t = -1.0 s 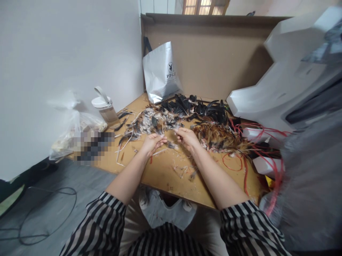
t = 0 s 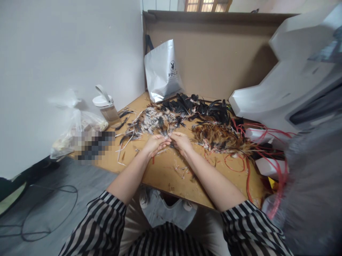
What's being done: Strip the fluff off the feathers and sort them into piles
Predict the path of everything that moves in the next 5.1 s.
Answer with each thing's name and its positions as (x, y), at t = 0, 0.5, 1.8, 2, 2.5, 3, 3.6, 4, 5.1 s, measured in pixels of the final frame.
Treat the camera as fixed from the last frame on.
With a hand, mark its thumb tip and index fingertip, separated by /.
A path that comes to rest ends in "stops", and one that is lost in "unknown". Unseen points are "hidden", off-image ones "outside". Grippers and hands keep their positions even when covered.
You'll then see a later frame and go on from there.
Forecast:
bunch of dark and brown feathers: (164, 130) (164, 130) (164, 130) (164, 130) (168, 130) (170, 130) (172, 130) (173, 128) (154, 124)
left hand: (168, 138)/(168, 139) (169, 140)/(169, 141) (168, 139)/(169, 140) (170, 140)/(170, 141) (172, 142)/(171, 143) (171, 141)/(171, 145) (172, 143)/(173, 144) (171, 141)/(171, 143) (161, 131)/(161, 132)
right hand: (169, 133)/(169, 136) (168, 135)/(169, 137) (169, 136)/(171, 136) (170, 138)/(170, 137) (169, 138)/(168, 136) (170, 137)/(170, 136) (168, 138)/(171, 140) (169, 136)/(170, 138) (179, 142)/(178, 143)

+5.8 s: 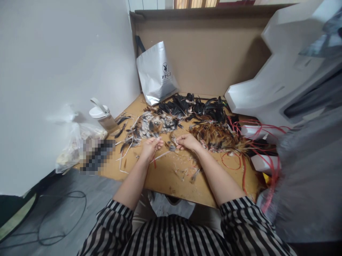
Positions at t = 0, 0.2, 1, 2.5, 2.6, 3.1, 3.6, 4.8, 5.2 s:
bunch of dark and brown feathers: (154, 130) (156, 131) (153, 129) (161, 135) (163, 135) (166, 135) (169, 136) (135, 138) (156, 136)
left hand: (161, 139)/(162, 139) (162, 140)/(163, 141) (159, 138)/(161, 138) (167, 146)/(168, 146) (167, 146)/(168, 147) (168, 147)/(169, 148) (169, 147)/(170, 149) (143, 144)/(143, 142) (161, 145)/(163, 142)
right hand: (176, 142)/(176, 142) (176, 141)/(177, 140) (180, 142)/(179, 143) (168, 144)/(168, 143) (168, 144)/(169, 143) (169, 144)/(171, 145) (169, 144)/(170, 146) (161, 147)/(161, 151) (166, 151)/(166, 152)

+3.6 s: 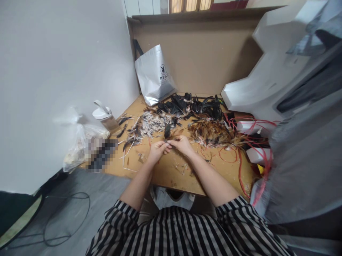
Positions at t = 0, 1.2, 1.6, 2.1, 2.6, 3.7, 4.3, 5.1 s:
bunch of dark and brown feathers: (168, 134) (136, 136) (156, 134) (155, 137) (156, 136) (159, 136) (160, 135) (157, 135)
left hand: (169, 144)/(170, 146) (145, 142)/(145, 140) (161, 142)/(163, 139) (159, 142)/(161, 140) (161, 143)/(163, 142) (164, 145)/(166, 144) stops
right hand: (169, 141)/(169, 143) (161, 144)/(162, 148) (167, 148)/(166, 148) (168, 149)/(167, 149) (169, 145)/(168, 146) (167, 145)/(168, 147) (168, 146)/(168, 147) (169, 143)/(169, 144)

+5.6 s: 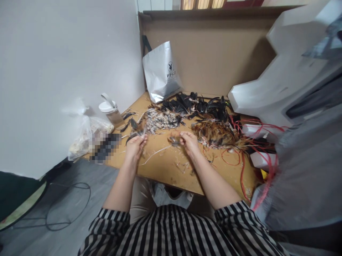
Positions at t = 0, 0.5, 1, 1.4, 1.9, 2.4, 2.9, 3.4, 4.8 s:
bunch of dark and brown feathers: (138, 129) (146, 126) (165, 129) (167, 131) (168, 131) (149, 129) (140, 127) (168, 128) (170, 132)
left hand: (145, 137)/(145, 137) (148, 136)/(147, 140) (172, 139)/(171, 141) (171, 140)/(170, 143) (172, 141)/(170, 144) (156, 136)/(156, 139) (148, 134)/(148, 137) (173, 137)/(171, 139) (171, 139)/(173, 138)
right hand: (180, 134)/(180, 135) (179, 134)/(178, 134) (173, 139)/(172, 139) (173, 140)/(171, 142) (174, 140)/(173, 142) (186, 131)/(186, 132) (168, 144)/(168, 144) (177, 134)/(176, 135) (182, 132)/(181, 134)

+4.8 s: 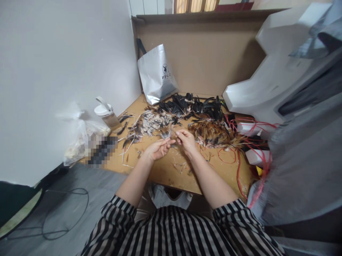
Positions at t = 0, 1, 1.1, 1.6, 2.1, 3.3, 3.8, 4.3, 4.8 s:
bunch of dark and brown feathers: (166, 133) (164, 131) (162, 131) (167, 135) (173, 146) (169, 146) (166, 136) (170, 146) (165, 135)
left hand: (168, 140)/(170, 139) (167, 140)/(169, 139) (166, 139)/(167, 139) (170, 144)/(168, 146) (173, 153)/(173, 156) (167, 153)/(167, 155) (166, 142)/(165, 143) (168, 152)/(169, 153) (165, 140)/(167, 141)
right hand: (178, 133)/(177, 134) (177, 133)/(177, 135) (176, 134)/(177, 135) (171, 140)/(169, 141) (172, 142)/(171, 142) (167, 144)/(168, 145) (168, 142)/(166, 144) stops

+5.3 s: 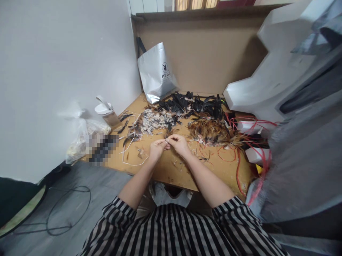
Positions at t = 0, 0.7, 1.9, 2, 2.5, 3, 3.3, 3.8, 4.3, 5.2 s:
bunch of dark and brown feathers: (168, 134) (171, 138) (174, 132) (174, 133) (169, 135) (168, 135) (168, 135) (166, 134) (164, 140) (164, 141)
left hand: (169, 141)/(170, 142) (167, 147)/(168, 146) (176, 142)/(176, 145) (173, 141)/(173, 143) (166, 140)/(168, 140) (165, 141)/(168, 143) (166, 142)/(166, 141) (168, 142)/(167, 143) (163, 146)/(164, 145) (163, 150)/(163, 149)
right hand: (168, 140)/(167, 140) (172, 135)/(172, 136) (176, 132)/(176, 132) (176, 132)/(176, 133) (170, 138)/(170, 139) (170, 138)/(169, 139) (169, 139)/(168, 140) (166, 140)/(165, 140) (167, 142)/(164, 140) (166, 144)/(164, 145)

